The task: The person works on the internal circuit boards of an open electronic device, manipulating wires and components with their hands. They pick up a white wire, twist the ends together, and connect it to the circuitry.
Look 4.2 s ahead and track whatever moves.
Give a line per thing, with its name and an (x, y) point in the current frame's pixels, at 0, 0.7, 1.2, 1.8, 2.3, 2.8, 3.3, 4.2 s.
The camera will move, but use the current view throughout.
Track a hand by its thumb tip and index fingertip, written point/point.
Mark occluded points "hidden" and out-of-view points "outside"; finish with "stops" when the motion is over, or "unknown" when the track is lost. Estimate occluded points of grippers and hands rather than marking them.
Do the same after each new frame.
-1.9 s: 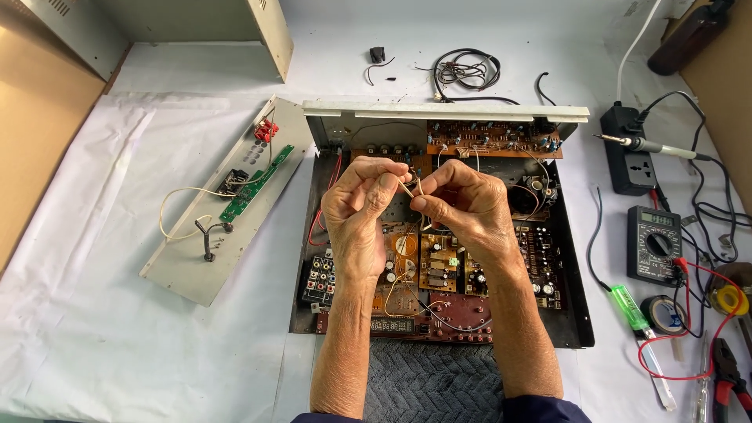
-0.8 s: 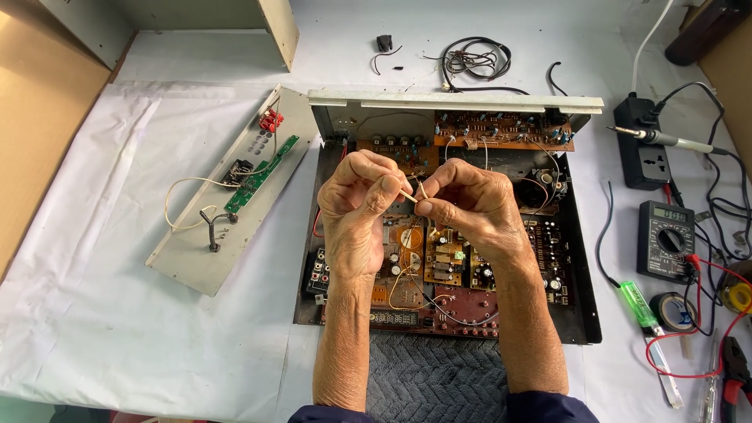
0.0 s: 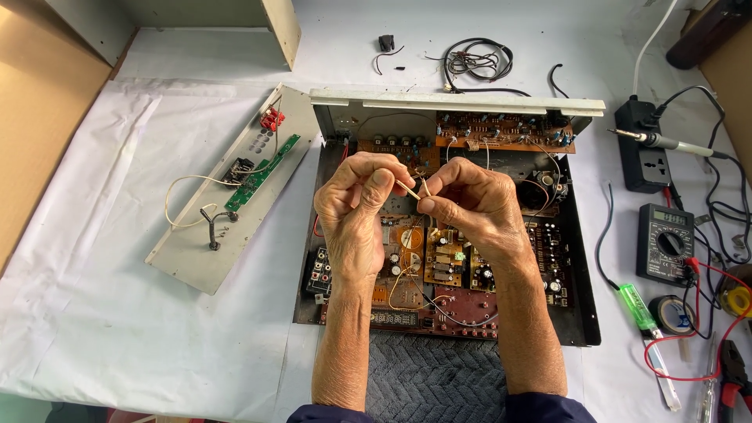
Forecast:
short white wire: (410, 193) (431, 224) (431, 214) (427, 207) (454, 176) (458, 180) (464, 178) (464, 183)
left hand: (390, 169)/(401, 176) (426, 182)/(420, 165) (429, 167)/(431, 168) (427, 168)/(431, 169) (457, 179)/(458, 179) (461, 182)/(464, 186) (465, 181)/(468, 187) (461, 189)/(465, 189)
right hand: (415, 203)/(422, 199) (421, 201)/(428, 196) (426, 185)/(437, 184) (437, 186)/(450, 171) (467, 165)/(456, 165) (472, 167)/(466, 170) (476, 159)/(471, 164) (497, 150)/(472, 152)

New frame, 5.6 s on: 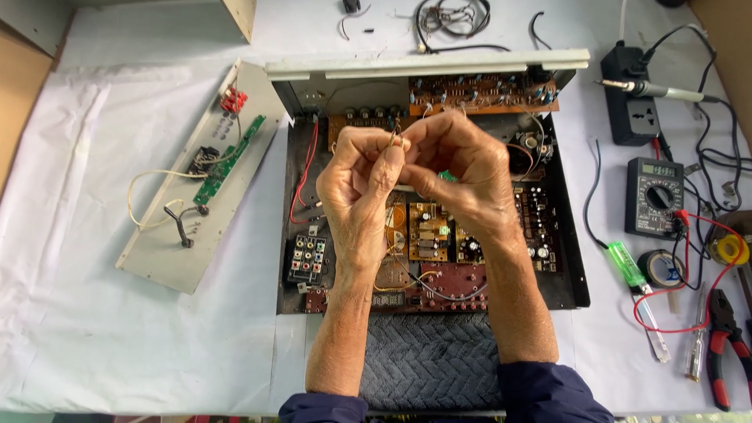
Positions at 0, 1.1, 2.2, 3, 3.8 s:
short white wire: (403, 188) (414, 199) (412, 192) (414, 181) (453, 183)
left hand: (401, 145)/(401, 147) (347, 140)/(362, 132) (346, 146)/(334, 146) (343, 142)/(341, 144) (384, 156)/(382, 166)
right hand: (393, 168)/(402, 144) (470, 111)/(471, 115) (468, 114)/(468, 107) (494, 106)/(493, 89) (490, 101)/(489, 104)

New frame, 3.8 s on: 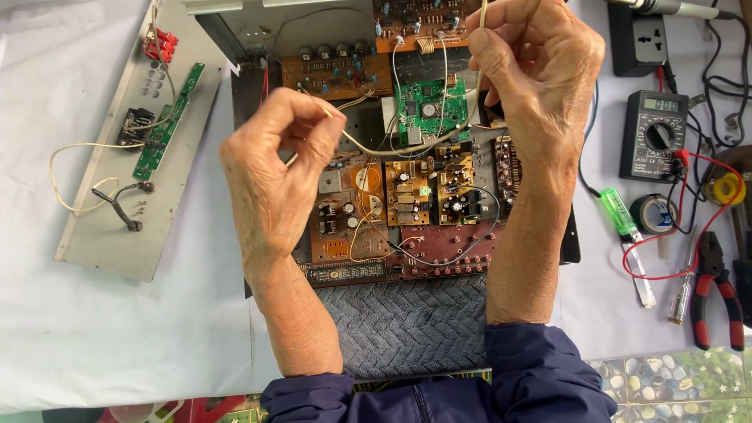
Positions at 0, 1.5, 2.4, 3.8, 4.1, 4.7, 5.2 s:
short white wire: (430, 145) (557, 295) (533, 243) (518, 196) (530, 177) (512, 180) (510, 182)
left hand: (339, 114)/(337, 128) (378, 183)/(371, 160) (314, 157)/(304, 140) (269, 153)/(276, 139) (288, 139)/(301, 133) (272, 127)/(284, 125) (235, 123)/(218, 111)
right hand: (475, 29)/(474, 33) (553, 222)/(551, 215) (500, 166)/(501, 162) (510, 105)/(509, 108) (512, 99)/(510, 97) (494, 102)/(484, 94) (491, 98)/(482, 92)

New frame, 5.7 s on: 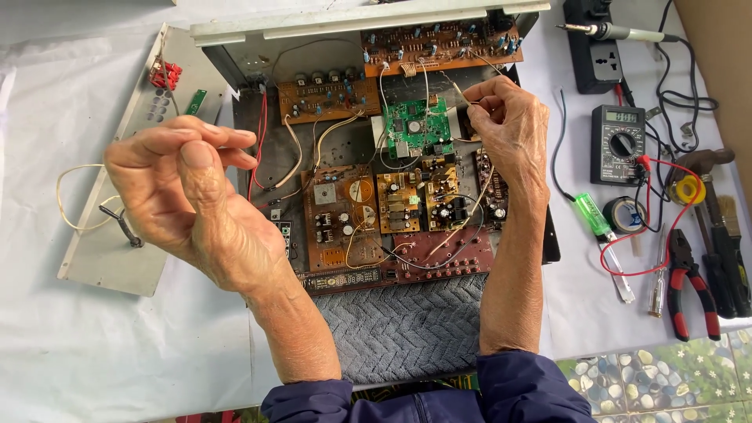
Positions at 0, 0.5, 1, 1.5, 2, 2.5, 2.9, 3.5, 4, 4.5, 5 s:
short white wire: (489, 179) (486, 175) (483, 175) (479, 169) (475, 167) (477, 167) (476, 167) (477, 169) (476, 175) (478, 170) (481, 166)
left hand: (196, 143)/(188, 146) (124, 173)/(124, 174) (82, 185)/(92, 180) (21, 233)/(82, 224) (21, 229)/(3, 214) (34, 218)/(23, 203) (59, 203)/(48, 189) (64, 192)/(56, 178) (75, 185)/(66, 180) (80, 176)/(73, 176) (84, 177)/(79, 179)
right hand: (477, 113)/(464, 103) (473, 108)/(462, 99) (467, 115)/(452, 103) (467, 105)/(455, 99) (463, 108)/(453, 104) (463, 104)/(455, 102) (467, 106)/(458, 101) (458, 101)/(455, 101) (460, 100)/(457, 103) (466, 97)/(463, 101) (471, 98)/(465, 98)

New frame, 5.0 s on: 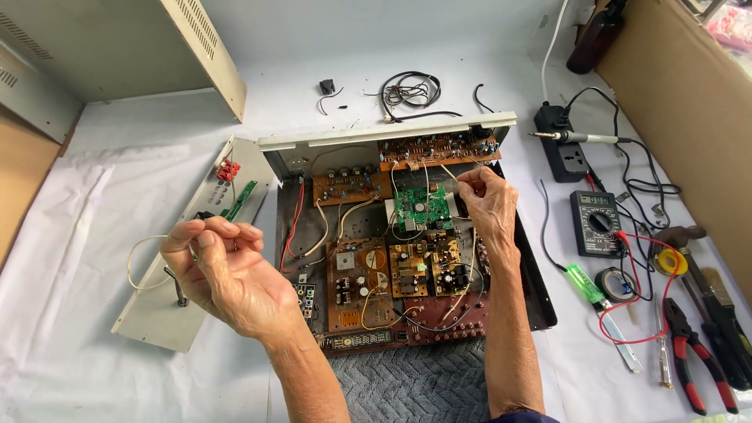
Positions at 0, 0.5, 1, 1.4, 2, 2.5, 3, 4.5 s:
left hand: (206, 231)/(204, 232) (250, 220)/(249, 216) (396, 248)/(393, 225) (405, 247)/(398, 224) (404, 248)/(397, 223) (408, 249)/(402, 222) (413, 253)/(408, 224) (402, 303)/(351, 279)

